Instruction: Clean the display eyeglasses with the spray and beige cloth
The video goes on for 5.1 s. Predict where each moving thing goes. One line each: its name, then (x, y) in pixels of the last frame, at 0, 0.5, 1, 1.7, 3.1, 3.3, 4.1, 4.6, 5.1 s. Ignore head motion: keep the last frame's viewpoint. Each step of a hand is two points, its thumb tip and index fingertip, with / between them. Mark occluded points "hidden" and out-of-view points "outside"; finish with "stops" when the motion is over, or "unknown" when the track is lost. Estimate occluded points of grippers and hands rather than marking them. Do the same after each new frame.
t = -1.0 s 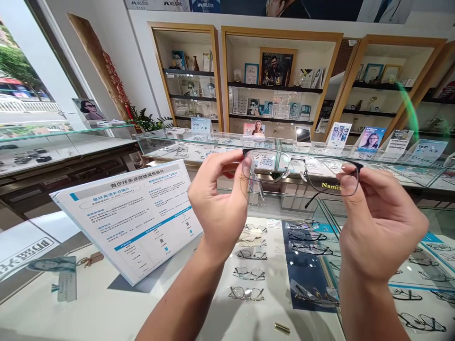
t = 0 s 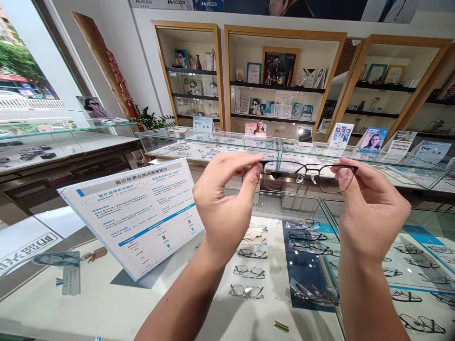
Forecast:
black-framed eyeglasses: (309, 175) (300, 174) (291, 173) (288, 194) (291, 177) (290, 175) (280, 180) (318, 236) (326, 252)
left hand: (261, 166)/(266, 160) (262, 166)/(265, 160) (268, 166)/(262, 164) (288, 175)/(279, 176) unknown
right hand: (342, 169)/(344, 159) (340, 165)/(328, 159) (322, 168)/(313, 162) (290, 198)/(290, 202) (294, 179)/(295, 184) (294, 178)/(291, 183) (311, 200)/(315, 204) (354, 211)/(362, 214) (349, 216)/(352, 213)

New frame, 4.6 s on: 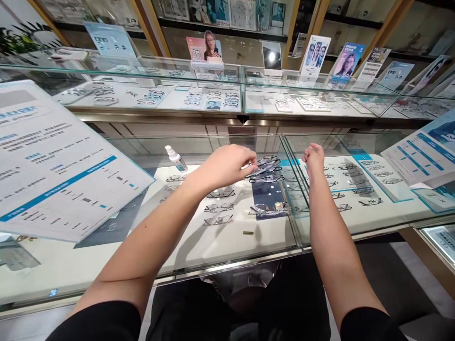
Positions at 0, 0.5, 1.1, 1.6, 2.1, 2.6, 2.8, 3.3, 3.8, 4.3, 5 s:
black-framed eyeglasses: (262, 169) (274, 182) (271, 175) (271, 175) (244, 165) (228, 170) (229, 171) (229, 171) (231, 167) (234, 171) (223, 163)
left hand: (255, 166)/(251, 171) (269, 187)/(265, 191) (267, 178)/(264, 179) (267, 176)/(266, 178) (243, 168)/(239, 170) (227, 173)/(228, 173) (229, 174)/(228, 174) (229, 173)/(228, 176) (228, 173)/(227, 177) (233, 175)/(231, 178) (220, 167)/(218, 171)
right hand: (305, 143)/(311, 145) (301, 148)/(304, 145) (306, 145)/(306, 148) (306, 144)/(307, 150) (283, 140)/(282, 146) (230, 175)/(233, 177) (230, 177)/(235, 179) (237, 174)/(241, 178) (257, 157)/(256, 150) (238, 172)/(242, 166) (242, 171)/(245, 157)

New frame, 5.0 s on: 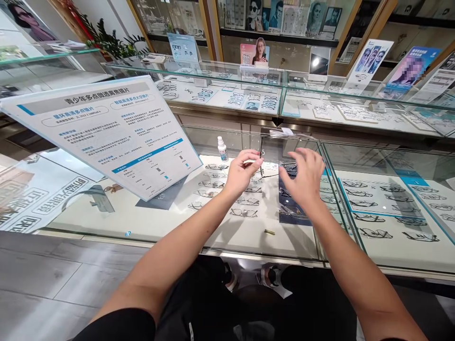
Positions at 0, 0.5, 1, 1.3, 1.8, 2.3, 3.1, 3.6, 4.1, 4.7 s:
black-framed eyeglasses: (267, 157) (273, 164) (280, 167) (280, 166) (274, 171) (269, 173) (281, 162) stops
small white spray bottle: (223, 150) (223, 150) (221, 149) (222, 149) (243, 164) (254, 171) (261, 180) (220, 143) (221, 149) (221, 149)
beige cleaning cloth: (237, 171) (237, 171) (237, 171) (237, 171) (237, 171) (237, 171) (237, 171) (237, 171) (237, 171) (249, 170)
left hand: (265, 161)/(260, 164) (272, 169)/(271, 171) (230, 149)/(216, 137) (229, 149)/(227, 146) (233, 137)/(245, 174) (258, 156)/(256, 180) (271, 169)/(260, 191) (229, 150)/(226, 145) (227, 155)/(226, 150) (255, 174)/(255, 162)
right hand: (281, 169)/(286, 156) (269, 176)/(265, 168) (276, 170)/(272, 175) (277, 169)/(274, 175) (273, 172)/(270, 181) (270, 175)/(264, 184) (282, 164)/(274, 170) stops

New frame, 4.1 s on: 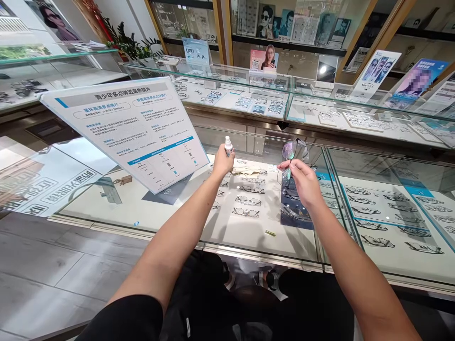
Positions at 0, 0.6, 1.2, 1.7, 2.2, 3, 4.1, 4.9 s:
black-framed eyeglasses: (289, 164) (288, 163) (288, 163) (288, 163) (288, 163) (286, 164) (277, 173) (276, 176)
beige cleaning cloth: (245, 170) (255, 170) (248, 172) (249, 171) (246, 171) (253, 170) (269, 174) (269, 175)
left hand: (233, 154)/(232, 149) (260, 174)/(260, 162) (249, 168)/(248, 169) (251, 170)/(248, 171) (255, 157)/(249, 163) (259, 160)/(261, 162) (273, 161)/(264, 161) (276, 162)/(269, 170)
right hand: (289, 164)/(282, 168) (289, 164)/(281, 169) (289, 164)/(281, 170) (289, 164)/(281, 170) (288, 164)/(281, 169) (287, 165)/(279, 171) (274, 173)/(270, 182) (269, 178)/(265, 185)

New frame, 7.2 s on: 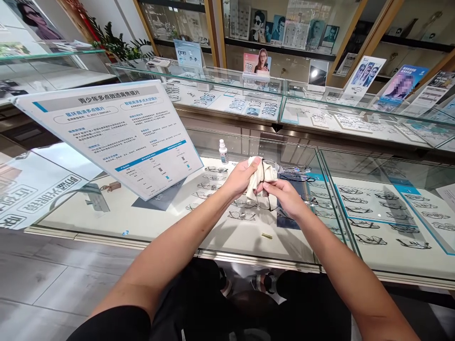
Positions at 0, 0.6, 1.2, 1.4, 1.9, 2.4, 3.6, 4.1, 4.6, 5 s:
black-framed eyeglasses: (265, 183) (280, 164) (253, 186) (257, 176) (268, 177) (271, 176) (269, 178) (289, 176) (270, 181) (264, 185)
beige cleaning cloth: (259, 177) (242, 178) (243, 200) (252, 189) (267, 188) (269, 186) (266, 185) (260, 173) (261, 174) (265, 175)
left hand: (262, 157)/(263, 175) (254, 160)/(248, 172) (256, 193)/(246, 195) (262, 181)/(253, 184) (278, 184)/(276, 181) (276, 177)/(278, 174) (278, 176)/(275, 179) (260, 157)/(262, 168) (259, 161)/(265, 162) (268, 173)/(266, 169)
right hand: (262, 183)/(258, 193) (276, 180)/(270, 184) (268, 190)/(263, 191) (274, 181)/(267, 178) (273, 172)/(269, 177) (276, 171)/(271, 174) (275, 171)/(271, 179) (285, 164)/(281, 170) (266, 179)/(268, 186) (262, 184)/(266, 192)

